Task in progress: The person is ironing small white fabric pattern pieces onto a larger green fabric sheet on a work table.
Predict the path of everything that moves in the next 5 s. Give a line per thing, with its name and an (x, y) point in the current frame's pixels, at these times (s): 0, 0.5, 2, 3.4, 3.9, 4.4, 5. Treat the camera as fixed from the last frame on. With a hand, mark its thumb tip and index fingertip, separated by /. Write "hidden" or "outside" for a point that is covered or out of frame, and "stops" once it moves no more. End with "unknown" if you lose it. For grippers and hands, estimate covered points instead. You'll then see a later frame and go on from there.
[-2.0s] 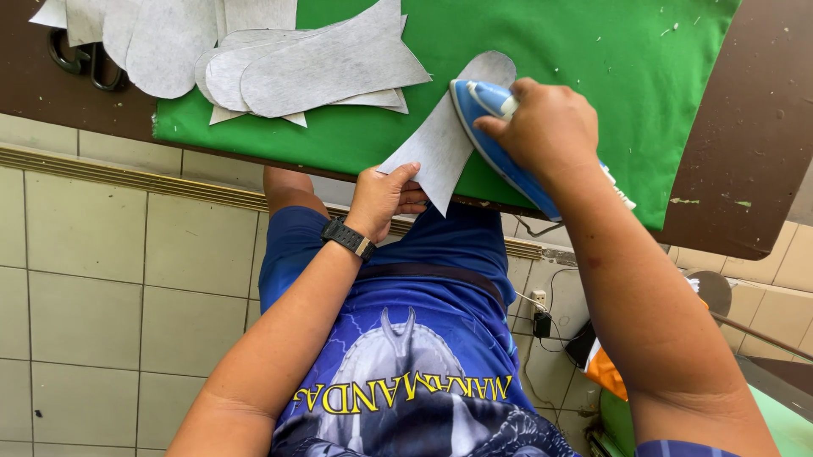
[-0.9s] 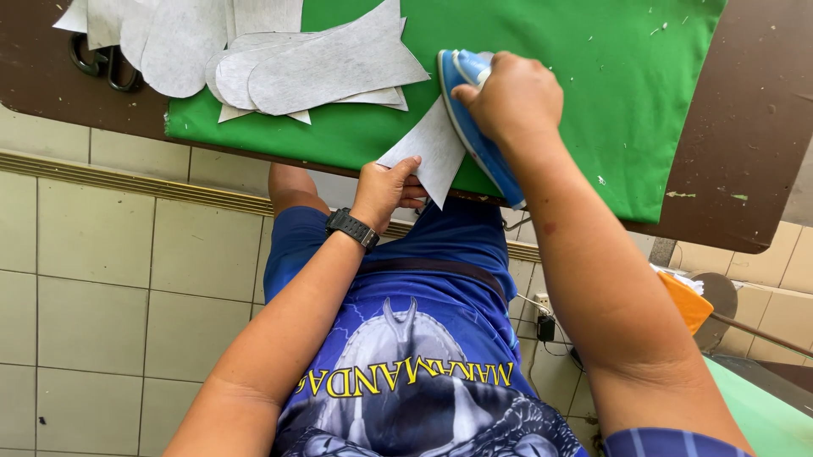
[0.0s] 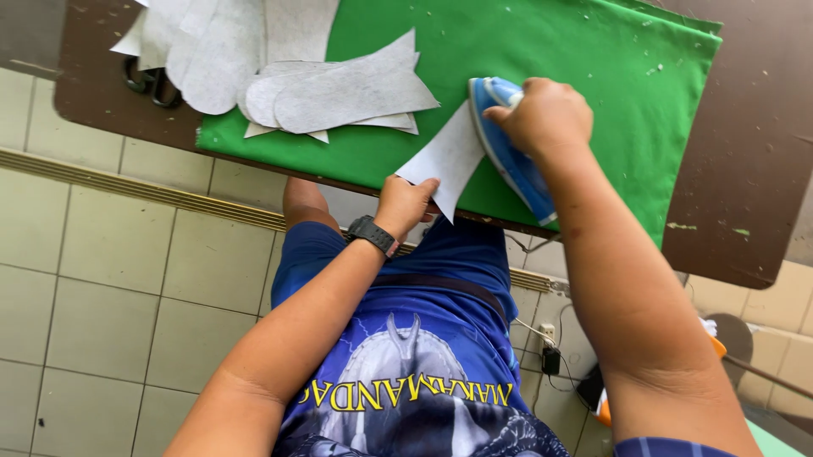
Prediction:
blue and white clothes iron: (513, 142) (592, 144) (591, 148) (513, 126) (512, 153) (505, 176) (519, 133)
white notched fabric piece: (455, 146) outside (153, 43) stops
white notched fabric piece: (356, 89) (356, 89) (472, 143) (473, 157) (470, 163) (479, 148) (473, 159)
left hand: (438, 181)/(436, 183) outside (445, 201)/(444, 192) (458, 195)/(447, 213) stops
right hand: (485, 110)/(523, 107) (573, 97)/(615, 112) (570, 104)/(616, 96) (484, 107)/(519, 88) (479, 137)/(512, 116) (476, 170)/(507, 148) (490, 117)/(523, 97)

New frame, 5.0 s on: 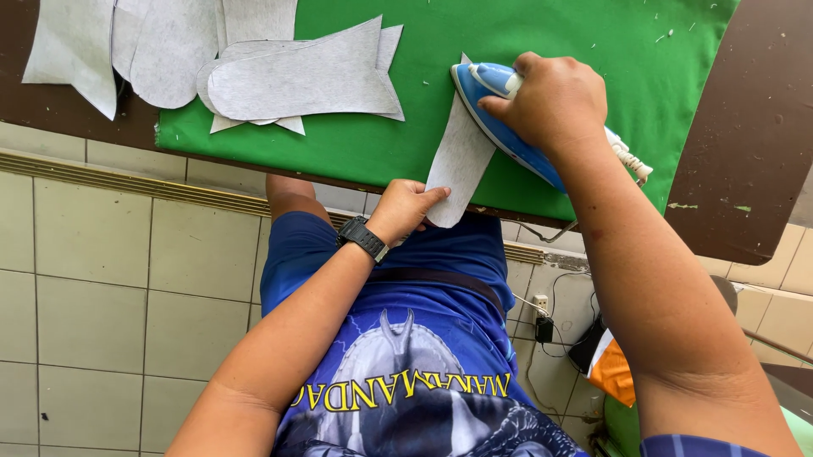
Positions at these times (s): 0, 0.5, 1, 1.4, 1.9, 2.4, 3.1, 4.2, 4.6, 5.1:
blue and white clothes iron: (514, 118) (513, 110) (504, 94) (502, 90) (548, 119) (612, 153) (602, 158) (472, 136) (471, 117) (476, 94)
white notched fabric piece: (465, 145) (466, 141) (466, 141) (468, 140) (468, 145) (537, 75) (436, 144) (432, 152) (433, 152) (434, 143)
left hand: (449, 190)/(441, 207) (449, 190)/(440, 207) (449, 189)/(439, 207) (459, 168)/(452, 178) (482, 98)/(466, 105) (524, 45)/(516, 49) (434, 215)/(437, 216) (421, 176)/(418, 188) stops
right hand: (482, 101)/(519, 76) (483, 86)/(524, 76) (478, 61)/(517, 55) (474, 55)/(519, 45) (523, 82)/(568, 79) (593, 110)/(638, 116) (571, 130)/(616, 130) (438, 128)/(475, 107) (440, 102)/(475, 79) (441, 70)/(482, 55)

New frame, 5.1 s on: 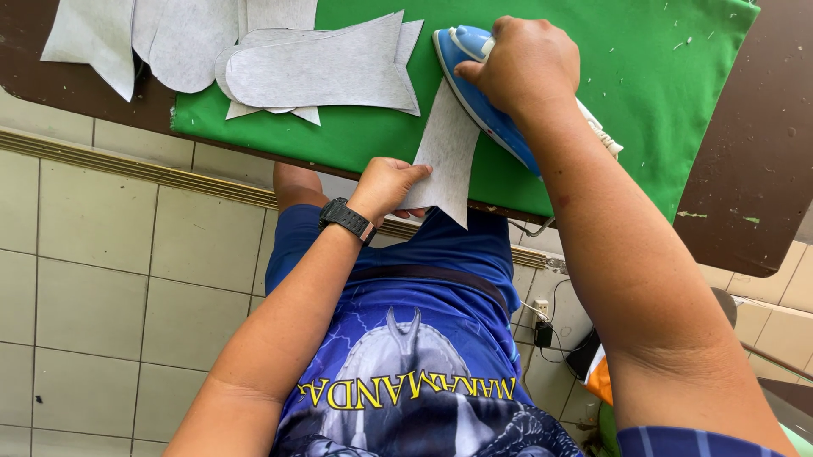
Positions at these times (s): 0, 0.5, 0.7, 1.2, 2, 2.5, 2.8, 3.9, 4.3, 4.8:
blue and white clothes iron: (492, 93) (485, 100) (480, 116) (472, 162) (497, 92) (554, 78) (580, 88) (580, 91) (611, 105) (513, 186)
white notched fabric piece: (447, 140) (442, 143) (442, 150) (447, 138) (450, 136) (449, 137) (409, 79) (158, 8) stops
white notched fabric piece: (320, 69) (320, 69) (320, 69) (320, 69) (320, 69) (320, 69) (320, 69) (380, 56) (500, 97) (489, 124)
left hand: (434, 167)/(428, 184) (433, 164)/(419, 185) (436, 164)/(415, 186) (435, 175)/(424, 190) (450, 155)/(412, 161) (440, 157)/(444, 153) (398, 104)/(402, 75) (331, 72)/(329, 72) (435, 159)/(442, 154) (468, 199)/(462, 203)
right hand: (458, 67)/(500, 54) (454, 70)/(496, 56) (448, 90)/(490, 77) (442, 153)/(475, 130) (465, 65)/(509, 53) (524, 30)/(575, 32) (553, 39)/(607, 37) (553, 41)/(611, 36) (585, 44)/(637, 59) (491, 188)/(511, 154)

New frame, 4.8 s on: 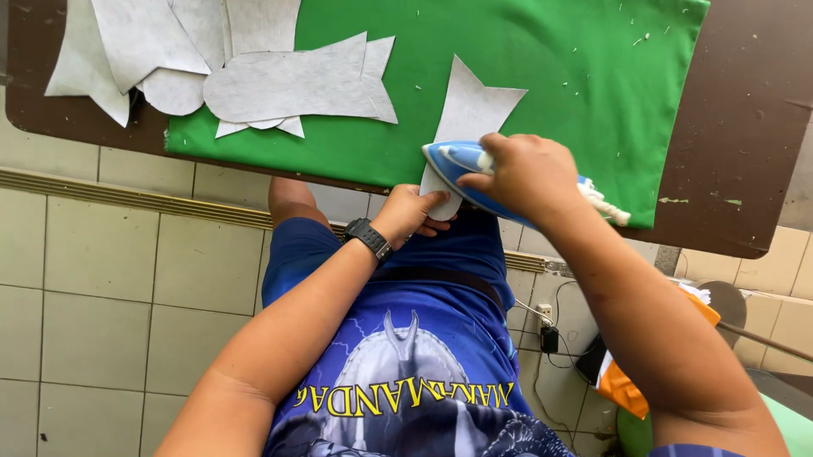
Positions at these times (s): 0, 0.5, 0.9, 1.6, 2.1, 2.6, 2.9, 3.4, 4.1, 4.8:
blue and white clothes iron: (489, 178) (485, 164) (491, 137) (495, 116) (496, 93) (499, 100) (493, 145) (485, 171) (510, 130) (526, 256)
white notched fabric piece: (465, 124) (463, 121) (454, 140) (455, 136) (457, 132) (456, 136) (453, 144) (461, 131) (461, 131) (470, 150)
left hand: (450, 196)/(446, 202) (450, 192)/(448, 202) (449, 190)/(447, 202) (446, 186)/(451, 201) (444, 187)/(449, 201) (441, 195)/(443, 204) (435, 197)/(437, 205) (417, 171)/(407, 184) (433, 69)/(424, 71) (475, 93)/(475, 96)
right hand: (467, 181)/(485, 148) (452, 166)/(479, 141) (460, 133)/(484, 106) (459, 101)/(491, 78) (461, 67)/(501, 53) (464, 78)/(505, 62) (455, 134)/(486, 114) (451, 171)/(479, 147) (475, 123)/(506, 101) (499, 255)/(526, 224)

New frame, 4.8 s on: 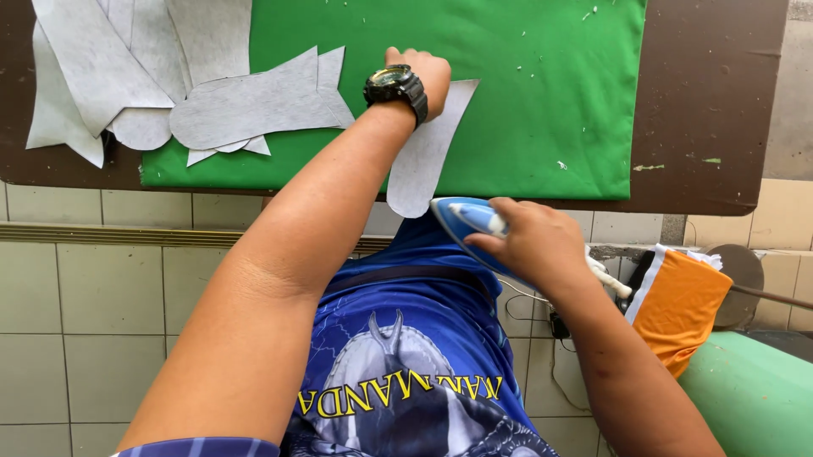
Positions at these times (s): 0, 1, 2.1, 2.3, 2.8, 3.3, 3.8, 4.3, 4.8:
blue and white clothes iron: (495, 239) (537, 248) (444, 115) (442, 98) (488, 102) (441, 145) (452, 98) (520, 75) (524, 82)
white notched fabric piece: (426, 142) (430, 87) (402, 147) (403, 147) (394, 143) (408, 134) (410, 131) (223, 67) (42, 62)
left hand: (428, 87)/(430, 90) (401, 47)/(400, 47) (398, 185)/(400, 195) (401, 185)/(407, 191) (395, 176)/(404, 187) (411, 174)/(416, 182) (400, 155)/(411, 175) (196, 72)/(213, 78) (110, 102)/(34, 87)
right hand: (468, 241)/(493, 207) (514, 242)/(543, 207) (409, 109)/(436, 81) (406, 84)/(449, 72) (448, 79)/(479, 45) (408, 142)/(446, 122) (413, 79)/(450, 48) (481, 32)/(531, 24) (483, 36)/(536, 19)

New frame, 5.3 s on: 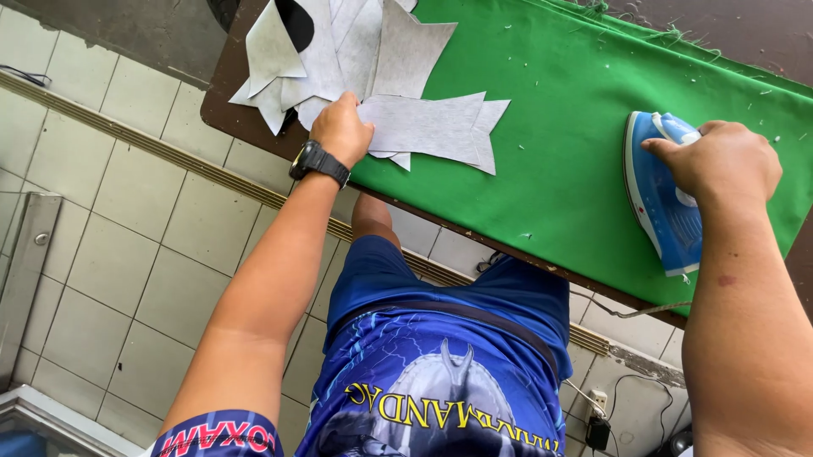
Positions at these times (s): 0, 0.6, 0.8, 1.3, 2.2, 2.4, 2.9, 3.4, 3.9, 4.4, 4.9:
blue and white clothes iron: (666, 190) (689, 204) (606, 248) (575, 245) (604, 206) (606, 202) (611, 198) (614, 190) (616, 190) (621, 184) (597, 220)
white notched fabric piece: (419, 126) (558, 213) (552, 219) (568, 202) (556, 219) (556, 217) (560, 216) (562, 212) (562, 212) (564, 211) (550, 223)
left hand: (364, 125)/(355, 109) (512, 244)/(517, 239) (524, 250)/(525, 250) (530, 252)/(526, 262) (529, 251)/(524, 259) (529, 250)/(525, 259) (530, 251)/(525, 259) (529, 251)/(525, 259) (528, 252)/(525, 259) (529, 250)/(526, 259) (520, 258)/(518, 262)
right hand: (644, 138)/(705, 137) (665, 161)/(721, 162) (578, 235)/(610, 209) (548, 238)/(578, 218) (576, 189)/(611, 170) (579, 185)/(615, 165) (582, 174)/(622, 155) (591, 161)/(631, 143) (593, 159)/(632, 142) (596, 151)/(636, 152) (573, 197)/(606, 178)

